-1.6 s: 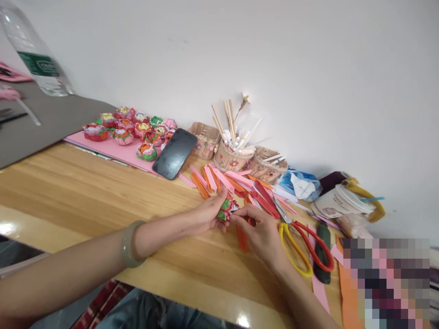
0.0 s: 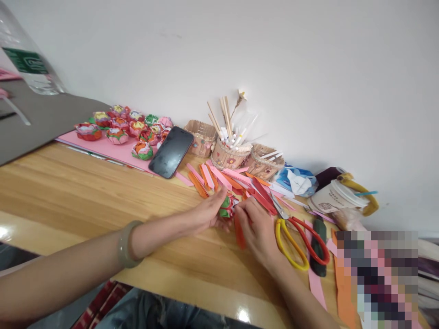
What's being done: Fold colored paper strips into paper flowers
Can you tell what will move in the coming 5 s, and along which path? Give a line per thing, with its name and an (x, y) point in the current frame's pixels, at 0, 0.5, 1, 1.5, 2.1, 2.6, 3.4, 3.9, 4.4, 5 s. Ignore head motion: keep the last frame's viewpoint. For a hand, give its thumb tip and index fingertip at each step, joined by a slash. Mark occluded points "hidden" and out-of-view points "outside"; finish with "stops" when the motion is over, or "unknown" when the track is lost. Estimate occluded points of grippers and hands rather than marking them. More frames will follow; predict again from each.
left hand: (229, 183)/(235, 205) (223, 176)/(239, 207) (224, 178)/(236, 207) (224, 178)/(235, 208) (226, 177)/(234, 203) (235, 194)/(236, 199) (231, 180)/(235, 211) (227, 177)/(232, 211) (225, 177)/(232, 209) (224, 180)/(231, 210)
right hand: (237, 207)/(234, 215) (247, 207)/(243, 206) (240, 212)/(237, 213) (236, 212)/(238, 215) (236, 213)/(235, 217) (241, 210)/(240, 219) (239, 212)/(236, 217) (238, 215)/(233, 218) (238, 215)/(227, 216) (233, 216)/(226, 216)

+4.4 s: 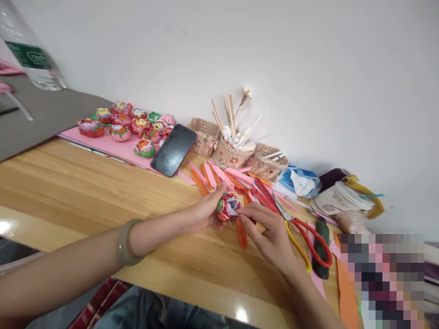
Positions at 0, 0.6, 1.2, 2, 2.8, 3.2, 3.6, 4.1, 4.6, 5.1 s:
multicolored paper flower: (228, 207) (227, 208) (228, 211) (231, 203) (233, 211) (237, 205) (238, 204) (238, 204) (237, 203) (235, 206)
left hand: (228, 177)/(234, 209) (227, 179)/(234, 210) (231, 180)/(234, 215) (229, 178)/(237, 201) (242, 191)/(243, 201) (240, 197)/(246, 195) (240, 198)/(245, 195) (239, 197)/(244, 194) (238, 196)/(244, 194) (236, 183)/(242, 196)
right hand: (241, 215)/(230, 217) (236, 217)/(229, 216) (237, 216)/(233, 224) (246, 206)/(240, 212) (247, 211)/(239, 211) (251, 210)/(244, 210) (252, 208)/(248, 207) (253, 212)/(247, 202) (249, 210)/(244, 204) (252, 206)/(250, 198)

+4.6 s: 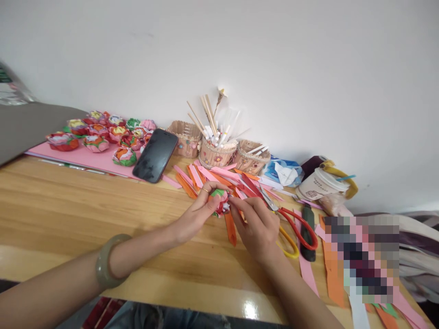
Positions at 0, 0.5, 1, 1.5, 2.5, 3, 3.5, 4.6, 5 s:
multicolored paper flower: (220, 201) (217, 203) (215, 206) (216, 208) (215, 204) (215, 204) (215, 211) (204, 212) (203, 214)
left hand: (219, 194)/(226, 191) (215, 182)/(225, 193) (222, 187)/(222, 198) (222, 189)/(221, 199) (221, 183)/(222, 199) (221, 183)/(224, 197) (211, 175)/(220, 196) (198, 209)/(209, 208) (191, 199)/(201, 194)
right hand: (233, 206)/(227, 200) (234, 202)/(232, 194) (221, 212)/(220, 206) (222, 211)/(219, 209) (230, 206)/(226, 205) (225, 207)/(222, 205) (209, 224)/(210, 197) (210, 210)/(201, 201) (220, 204)/(211, 197)

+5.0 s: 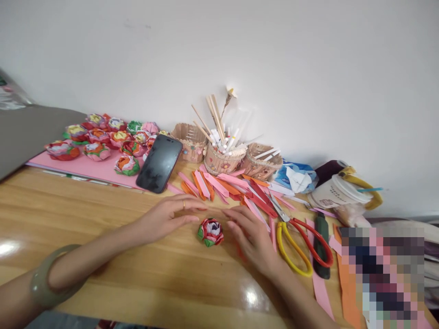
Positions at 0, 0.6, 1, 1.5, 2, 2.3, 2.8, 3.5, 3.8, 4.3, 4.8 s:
multicolored paper flower: (211, 232) (213, 233) (208, 234) (211, 232) (211, 233) (206, 236) (202, 239) (205, 241) (199, 233) (105, 175) (107, 159)
left hand: (198, 216)/(209, 209) (202, 234)/(212, 232) (200, 237)/(204, 239) (192, 217)/(201, 217) (209, 238)/(221, 230) (200, 237)/(211, 240) (192, 240)/(204, 239) (203, 264)/(209, 225) (199, 245)/(204, 213) (116, 183)/(111, 164) (110, 170)/(100, 152)
right hand: (229, 221)/(219, 212) (215, 244)/(211, 224) (210, 247)/(205, 233) (235, 219)/(228, 215) (222, 244)/(211, 216) (215, 246)/(209, 239) (208, 248)/(202, 245) (210, 252)/(207, 227) (210, 254)/(209, 223) (217, 236)/(214, 221) (216, 234)/(211, 226)

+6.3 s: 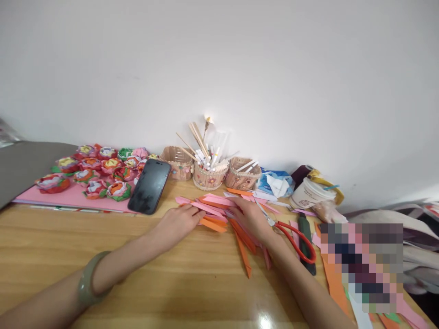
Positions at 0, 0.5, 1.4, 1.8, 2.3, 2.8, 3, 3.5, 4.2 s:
folded orange paper strip: hidden (207, 192) (202, 208) (185, 198) (180, 196) (185, 203) (183, 201) (177, 200) (181, 203)
folded orange paper strip: hidden hidden hidden hidden hidden (205, 195) (219, 187) hidden hidden
left hand: (194, 219)/(204, 213) (197, 200)/(201, 201) (206, 218)/(201, 222) (187, 198)/(187, 212) (191, 202)/(189, 201) (189, 198)/(191, 202) (186, 195)/(190, 200) (180, 194)/(187, 197) (186, 196)/(189, 201)
right hand: (232, 207)/(225, 202) (229, 202)/(221, 196) (233, 202)/(228, 204) (259, 192)/(256, 184) (226, 206)/(218, 196) (212, 202)/(208, 205) (224, 195)/(220, 193) (213, 205)/(211, 208) (220, 206)/(214, 204)

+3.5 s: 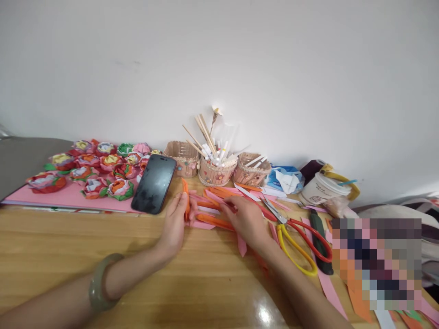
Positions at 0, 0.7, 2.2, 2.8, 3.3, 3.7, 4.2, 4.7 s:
folded orange paper strip: (186, 199) (189, 202) (197, 204) (202, 207) (197, 208) (197, 208) (200, 207) (204, 212)
folded red paper strip: hidden hidden hidden hidden hidden (254, 206) (229, 206) (207, 211)
left hand: (189, 192)/(195, 195) (196, 195)/(198, 200) (203, 200)/(207, 196) (212, 205)/(218, 201) (208, 202)/(211, 202) (208, 201)/(211, 202) (210, 204)/(215, 202) (211, 209)/(218, 204)
right hand: (223, 204)/(221, 207) (229, 204)/(223, 203) (208, 217)/(207, 217) (206, 221)/(199, 220) (254, 204)/(252, 211) (261, 207)/(258, 210) (228, 204)/(227, 207) (211, 216)/(201, 214)

